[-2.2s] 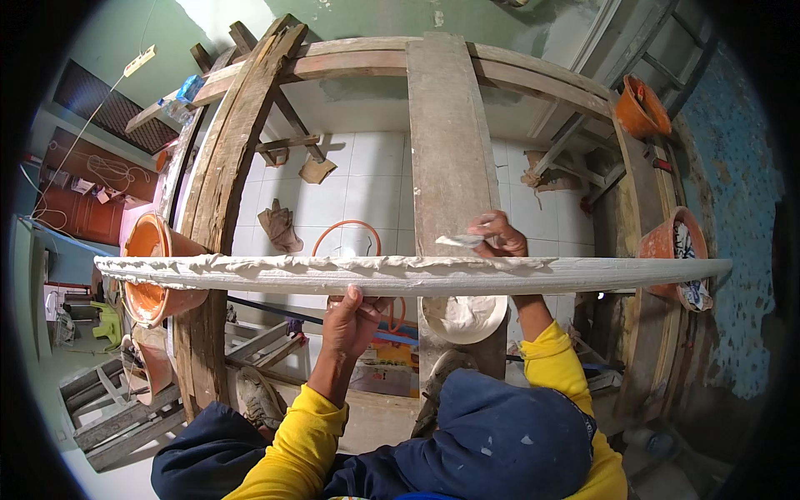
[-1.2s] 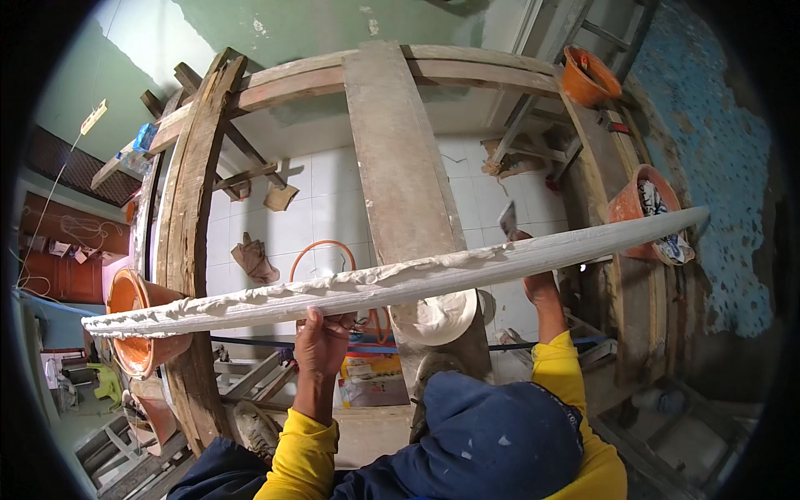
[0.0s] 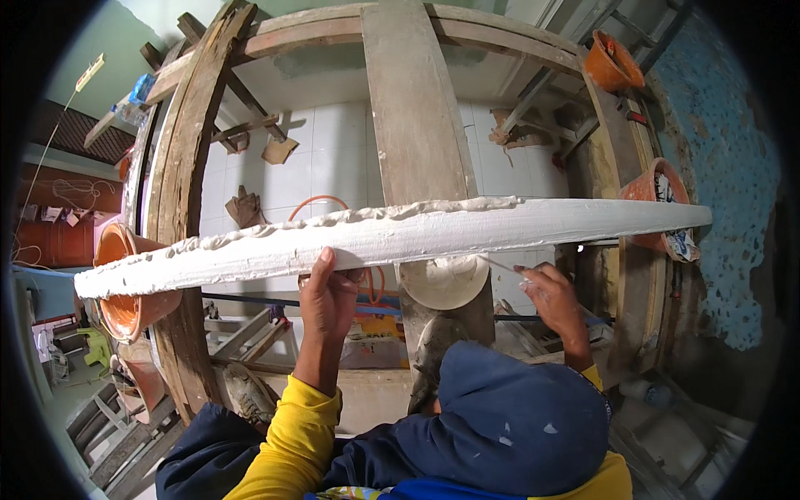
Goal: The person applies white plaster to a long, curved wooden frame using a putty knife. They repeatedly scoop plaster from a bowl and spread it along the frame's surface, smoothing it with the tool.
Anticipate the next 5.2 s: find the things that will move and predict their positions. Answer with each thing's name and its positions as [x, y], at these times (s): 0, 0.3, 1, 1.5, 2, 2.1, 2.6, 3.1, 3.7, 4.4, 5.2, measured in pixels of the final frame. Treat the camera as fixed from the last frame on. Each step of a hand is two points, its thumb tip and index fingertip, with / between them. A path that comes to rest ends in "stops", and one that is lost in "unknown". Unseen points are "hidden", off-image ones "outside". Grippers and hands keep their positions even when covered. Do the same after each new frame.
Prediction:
long white plaster cornice strip: [394, 235] [378, 235] [379, 232] [397, 234] [432, 233] [433, 232] [433, 232] [439, 233] [443, 232] [447, 234] [420, 232]
putty knife: [502, 266] [477, 258] [435, 260] [471, 263] [521, 182] [511, 180] [527, 198] [563, 203] [560, 204] [646, 258] [593, 292]
left hand: [323, 252]/[334, 232] [325, 264]/[339, 237] [352, 268]/[387, 262] [374, 274]/[375, 262] [392, 244]/[387, 225] [390, 246]/[386, 225] [387, 248]/[385, 224] [381, 252]/[384, 226] [382, 251]/[387, 226] [384, 251]/[389, 226] [396, 247]/[391, 221]
right hand: [525, 286]/[522, 271] [495, 265]/[495, 250] [454, 264]/[451, 246] [481, 272]/[482, 251] [521, 217]/[527, 206] [512, 213]/[518, 199] [511, 216]/[512, 191] [545, 213]/[542, 195] [519, 217]/[519, 195] [629, 281]/[639, 264] [604, 316]/[607, 310]

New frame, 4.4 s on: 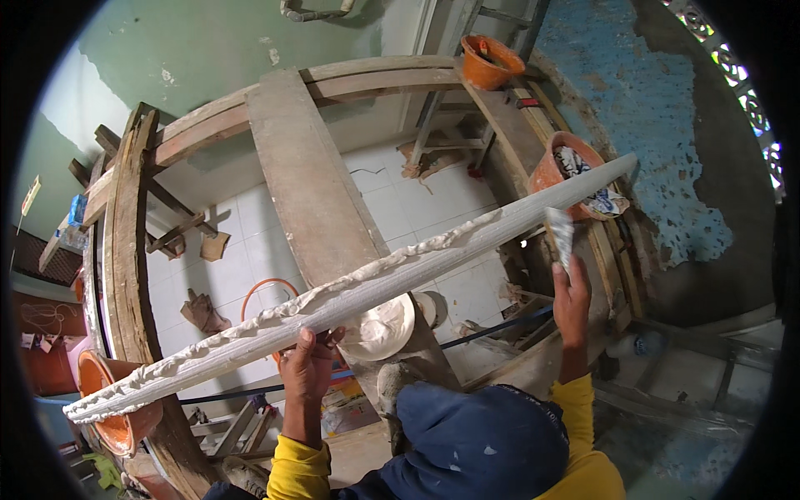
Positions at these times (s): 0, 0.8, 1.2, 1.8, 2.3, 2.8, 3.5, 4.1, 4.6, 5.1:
long white plaster cornice strip: [352, 297] [329, 304] [312, 313] [316, 304] [315, 303] [322, 304] [356, 291] [364, 292] stops
putty knife: [561, 237] [519, 292] [397, 309] [361, 321] [400, 321] [414, 330] [476, 257] [479, 209] [505, 201] [521, 193]
left hand: [302, 331]/[302, 307] [310, 325]/[302, 302] [312, 331]/[310, 309] [292, 341]/[322, 329] [284, 342]/[288, 331] [297, 342]/[289, 315] [280, 336]/[277, 313] [277, 343]/[275, 316] stops
right hand: [552, 267]/[557, 246] [537, 310]/[540, 303] [418, 317]/[422, 315] [381, 319]/[383, 311] [410, 329]/[412, 322] [418, 340]/[421, 327] [469, 259]/[473, 251] [462, 227]/[463, 211] [482, 208]/[482, 201] [494, 195]/[500, 190]

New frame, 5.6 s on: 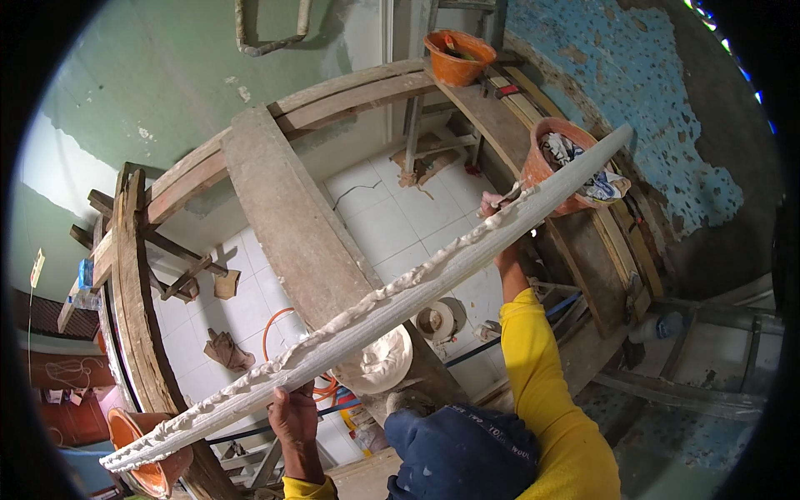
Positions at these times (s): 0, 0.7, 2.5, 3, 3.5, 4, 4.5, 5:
long white plaster cornice strip: [356, 329] [356, 330] [348, 332] [332, 344] [311, 350] [311, 350] [318, 346] [352, 324]
putty knife: [510, 195] [496, 211] [459, 227] [476, 314] [393, 354] [377, 357] [411, 357] [527, 273]
left hand: [276, 393]/[272, 364] [278, 392]/[274, 363] [280, 387]/[276, 358] [288, 379]/[286, 360] [306, 383]/[322, 371] [304, 381]/[346, 371] [314, 386]/[316, 376] [292, 395]/[303, 363]
right hand: [490, 207]/[488, 198] [479, 215]/[482, 205] [449, 237]/[444, 231] [479, 334]/[483, 320] [418, 357]/[422, 352] [385, 356]/[395, 352] [419, 359]/[424, 365] [529, 295]/[523, 291]

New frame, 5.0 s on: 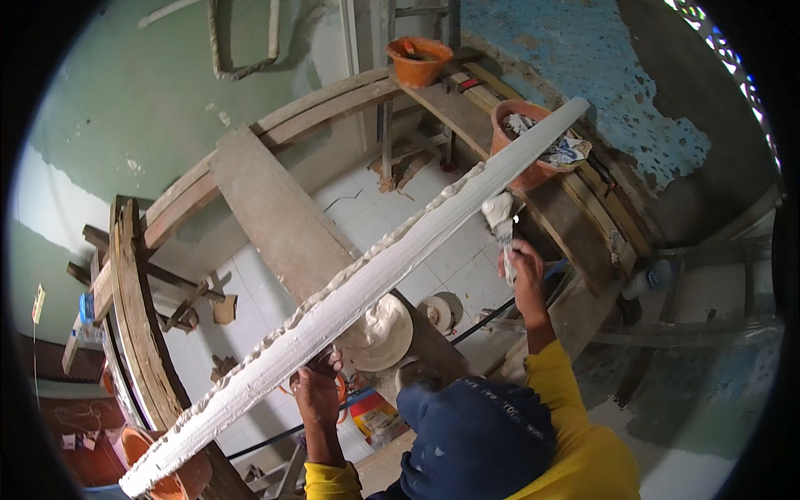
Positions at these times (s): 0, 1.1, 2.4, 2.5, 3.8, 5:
long white plaster cornice strip: [350, 297] [356, 291] [353, 295] [358, 291] [316, 328] [333, 309]
putty knife: [504, 234] [455, 246] [447, 246] [444, 258] [368, 326] [449, 255]
left hand: [301, 370]/[309, 342] [290, 354]/[307, 344] [288, 354]/[306, 346] [293, 349]/[311, 342] [303, 372]/[335, 353] [276, 360]/[285, 348]
right hand: [509, 253]/[503, 251] [450, 263]/[463, 256] [456, 266]/[449, 270] [454, 268]/[446, 272] [386, 318]/[385, 312] [429, 271]/[441, 268]

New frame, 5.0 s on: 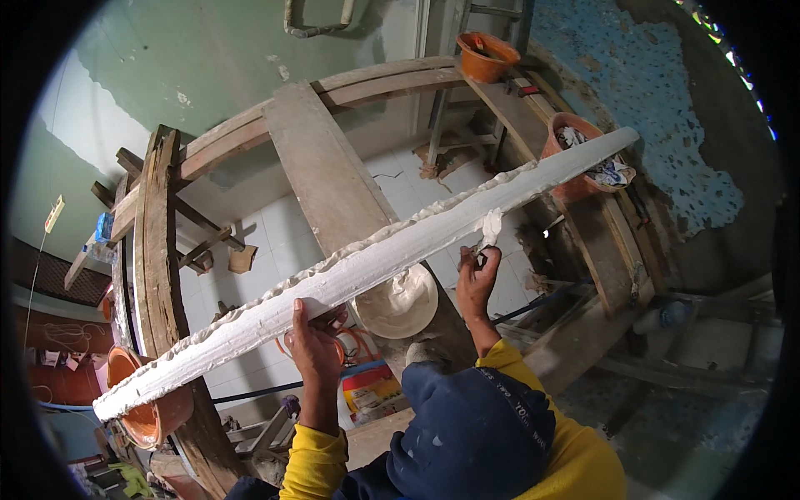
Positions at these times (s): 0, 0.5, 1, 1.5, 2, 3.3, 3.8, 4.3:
long white plaster cornice strip: [365, 266] [365, 265] [360, 265] [358, 270] [359, 268] [390, 250] [364, 270] [341, 286]
putty knife: [485, 241] [437, 272] [451, 245] [405, 300] [408, 299] [542, 206] [529, 243] [423, 273]
left hand: [295, 304]/[306, 295] [294, 302]/[307, 295] [294, 301]/[308, 295] [292, 301]/[310, 296] [291, 301]/[307, 295] [288, 303]/[304, 300] [293, 307]/[308, 298] [316, 323]/[343, 312]
right hand: [463, 253]/[474, 252] [423, 294]/[442, 288] [421, 269]/[446, 262] [399, 321]/[414, 310] [420, 311]/[420, 305] [535, 225]/[533, 223] [525, 259]/[518, 259] [438, 292]/[439, 290]

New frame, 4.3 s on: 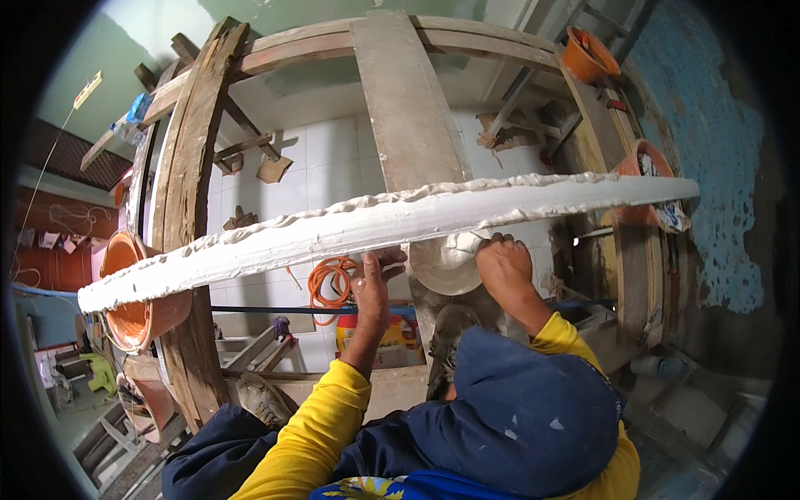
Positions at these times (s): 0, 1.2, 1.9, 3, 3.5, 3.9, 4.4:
long white plaster cornice strip: [391, 222] [391, 222] [376, 224] [370, 224] [368, 223] [373, 224] [373, 229]
putty knife: [482, 237] [502, 271] [485, 248] [423, 252] [422, 245] [415, 284] [479, 243]
left hand: [364, 255]/[391, 251] [367, 251]/[373, 258] [306, 218]/[335, 214] [297, 208]/[325, 207] [298, 209]/[325, 207] [306, 204]/[335, 204] [392, 262]/[405, 250]
right hand: [491, 261]/[492, 259] [514, 288]/[519, 286] [468, 252]/[477, 253] [397, 257]/[416, 267] [402, 245]/[422, 255] [387, 287]/[401, 291] [483, 261]/[487, 262]

